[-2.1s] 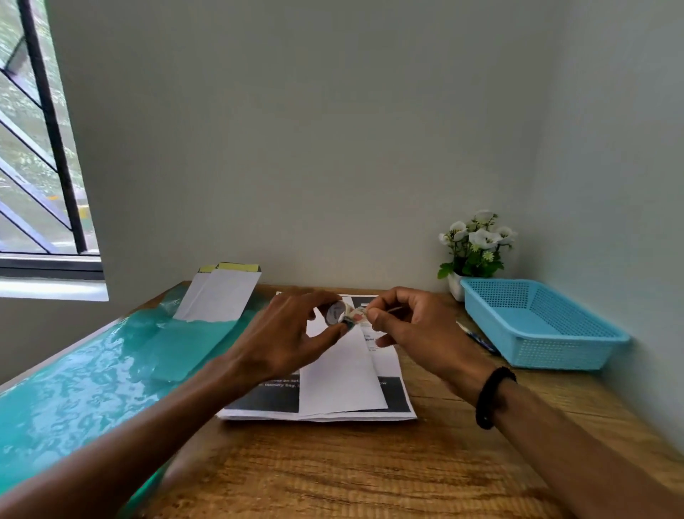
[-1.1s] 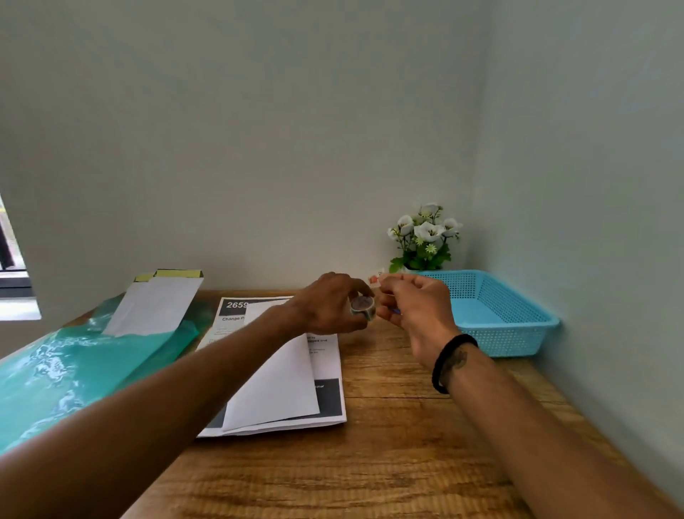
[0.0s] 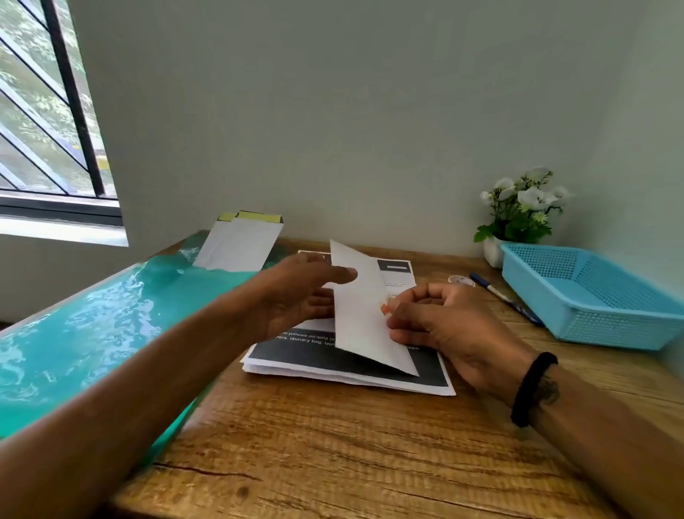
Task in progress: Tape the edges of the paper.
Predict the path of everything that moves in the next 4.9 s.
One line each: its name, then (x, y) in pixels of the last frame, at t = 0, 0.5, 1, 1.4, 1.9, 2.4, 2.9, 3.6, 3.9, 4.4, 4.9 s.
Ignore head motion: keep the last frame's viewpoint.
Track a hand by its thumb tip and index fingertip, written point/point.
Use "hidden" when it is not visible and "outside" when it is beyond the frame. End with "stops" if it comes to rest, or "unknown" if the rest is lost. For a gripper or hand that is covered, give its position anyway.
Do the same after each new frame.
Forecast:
piece of patterned tape: (388, 307) (390, 275) (388, 277) (388, 279) (394, 278) (389, 282) (386, 282) (391, 286) (385, 282) (384, 287) (338, 299)
sealed white envelope: (366, 305) (347, 213) (337, 194) (339, 198) (339, 197) (337, 200) (335, 197) (346, 198) (338, 192) (344, 213) (372, 216)
left hand: (355, 278)/(335, 263) (333, 238)/(330, 225) (354, 257)/(348, 246) (367, 260)/(357, 248) (381, 267)/(363, 251) (387, 282)/(361, 255) (390, 287)/(358, 256) (389, 286)/(366, 256) (379, 274)/(354, 252) (372, 298)/(353, 258) (322, 275)/(332, 237)
right hand: (390, 308)/(392, 303) (401, 280)/(393, 274) (398, 282)/(390, 278) (394, 280)/(396, 281) (399, 275)/(402, 275) (398, 278)/(401, 277) (398, 277)/(401, 276) (398, 274)/(418, 262) (398, 279)/(411, 262) (396, 285)/(407, 257) (426, 103)/(447, 73)

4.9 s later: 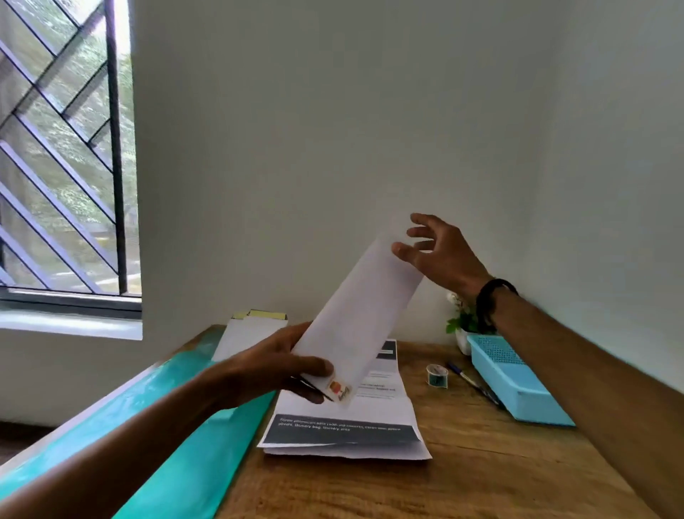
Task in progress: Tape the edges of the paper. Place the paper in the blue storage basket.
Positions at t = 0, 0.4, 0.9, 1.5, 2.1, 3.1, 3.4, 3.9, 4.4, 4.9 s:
piece of patterned tape: (339, 390) (274, 399) (388, 350) (507, 299) hidden hidden hidden hidden hidden hidden
sealed white envelope: (361, 316) (351, 328) (385, 334) (544, 330) (549, 381) (557, 383) stops
printed sheet with dark bands: (358, 405) (358, 405) (358, 405) (358, 405) (358, 405) (358, 405) (358, 405) (338, 390) (350, 390) (358, 397)
left hand: (328, 371)/(333, 340) (284, 375)/(284, 342) (318, 309)/(304, 300) (595, 419)/(586, 380) (581, 422)/(581, 404) (386, 354)/(379, 349) (309, 351)/(300, 336) (303, 349)/(300, 331) (296, 341)/(289, 321) (298, 335)/(297, 329)
right hand: (395, 248)/(408, 225) (421, 293)/(417, 275) (480, 353)/(474, 336) (626, 387)/(625, 379) (613, 415)/(614, 408) (462, 399)/(470, 397) (382, 374)/(396, 363) (379, 379)/(389, 352) (408, 350)/(414, 338) (411, 355)/(418, 340)

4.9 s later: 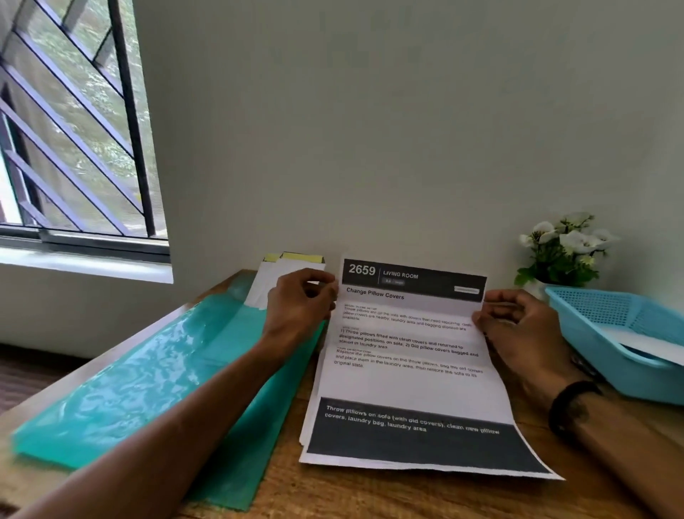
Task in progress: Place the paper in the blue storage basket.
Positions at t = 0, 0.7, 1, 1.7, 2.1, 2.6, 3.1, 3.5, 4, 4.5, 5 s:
white envelope with yellow flap: (289, 270) (289, 270) (289, 270) (289, 270) (289, 270) (289, 270) (289, 270) (290, 287) (290, 280) (311, 233) (293, 284)
left hand: (336, 282)/(334, 276) (349, 295)/(347, 291) (345, 301)/(348, 295) (336, 301)/(346, 295) (332, 288)/(343, 289) (342, 270)/(350, 290) (285, 279)/(278, 277) (277, 294)/(270, 275) (274, 295)/(260, 274) (277, 284)/(263, 276) (241, 221)/(234, 217)
right hand: (476, 311)/(485, 293) (470, 311)/(480, 295) (472, 311)/(480, 296) (471, 312)/(478, 301) (472, 314)/(477, 304) (476, 316)/(475, 308) (468, 287)/(459, 271) (306, 290)/(316, 283) (312, 276)/(316, 267) (352, 203)/(353, 197) (334, 247)/(341, 235)

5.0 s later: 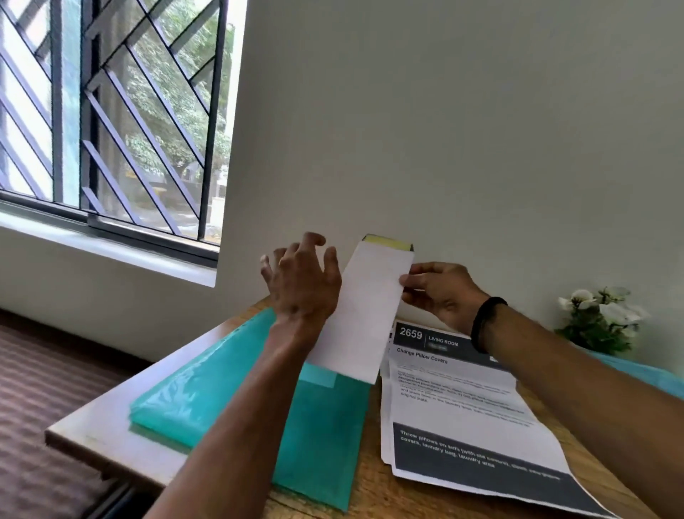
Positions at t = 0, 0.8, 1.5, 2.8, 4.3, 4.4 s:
printed sheet with dark bands: (465, 401) (465, 401) (454, 403) (477, 415) (471, 411) (463, 408)
white envelope with yellow flap: (361, 310) (323, 388) (364, 409) stops
left hand: (331, 247)/(320, 241) (336, 335)/(316, 287) (396, 346)/(387, 338) (404, 343)/(406, 330) (424, 332)/(407, 299) (421, 325)/(405, 301)
right hand: (402, 282)/(408, 273) (392, 331)/(400, 316) (497, 391)/(511, 370) (541, 367)/(547, 349) (529, 368)/(518, 353) (524, 377)/(516, 353)

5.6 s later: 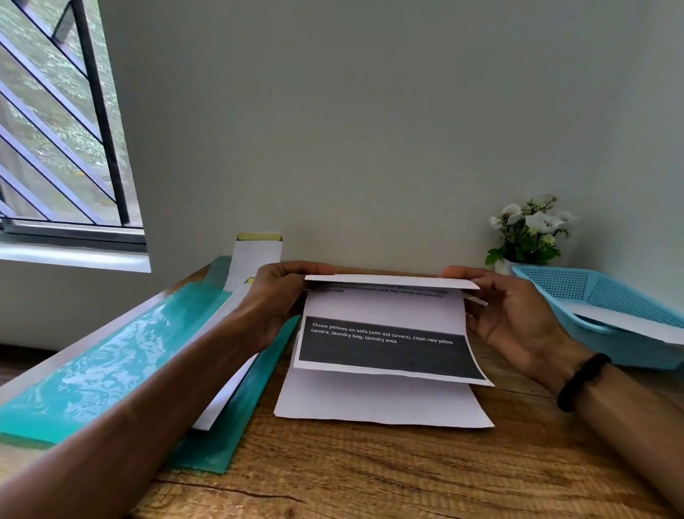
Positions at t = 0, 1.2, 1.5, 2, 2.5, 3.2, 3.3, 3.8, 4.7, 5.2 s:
printed sheet with dark bands: (387, 323) (395, 279) (393, 278) (387, 295) (389, 292) (407, 291) (407, 291) (405, 294) (404, 278) (410, 270)
white envelope with yellow flap: (230, 375) (230, 375) (230, 375) (230, 375) (230, 375) (240, 356) (241, 356) (239, 315) (202, 291) (217, 305)
left hand: (307, 284)/(332, 276) (325, 288)/(333, 280) (317, 263)/(329, 279) (328, 289)/(324, 260) (346, 288)/(341, 279) (301, 318)/(252, 299) (302, 319)/(256, 287) (255, 240)/(264, 229) (302, 239)/(289, 252) (296, 236)/(286, 258)
right hand: (472, 280)/(448, 272) (450, 295)/(452, 280) (454, 294)/(449, 282) (458, 277)/(444, 275) (432, 304)/(432, 288) (440, 307)/(441, 289) (440, 307)/(441, 290) (439, 312)/(441, 298) (443, 289)/(444, 279) (446, 284)/(448, 273)

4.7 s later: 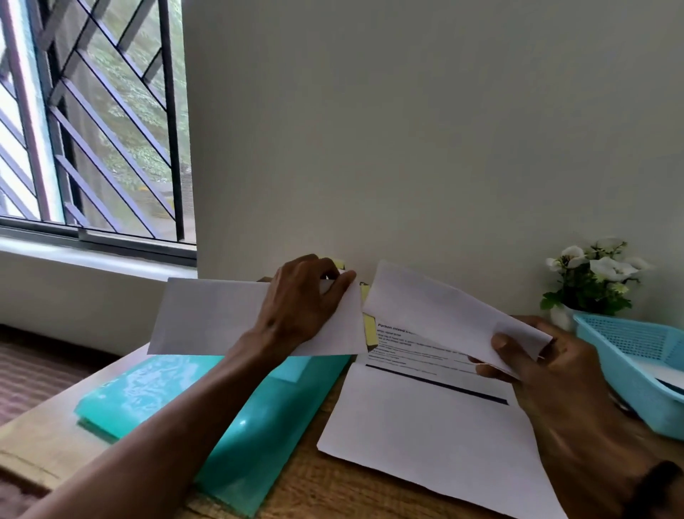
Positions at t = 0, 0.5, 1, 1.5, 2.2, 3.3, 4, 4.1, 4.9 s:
printed sheet with dark bands: (454, 319) (461, 311) (443, 328) (443, 356) (467, 338) (463, 325) hidden hidden hidden
white envelope with yellow flap: (256, 318) (271, 333) (270, 333) (282, 328) (333, 311) (361, 311) (377, 325) (381, 333) (424, 458)
left hand: (351, 270)/(335, 281) (345, 267)/(332, 287) (342, 263)/(329, 290) (368, 282)/(348, 306) (391, 361)/(391, 270) (420, 360)/(408, 270) (442, 385)/(434, 285) (447, 391)/(437, 284) (426, 351)/(420, 333)
right hand: (498, 335)/(501, 325) (502, 330)/(505, 318) (478, 346)/(484, 331) (472, 362)/(469, 343) (485, 348)/(492, 332) (475, 336)/(469, 330) (456, 363)/(448, 339) (462, 360)/(455, 332) (461, 358)/(464, 348)

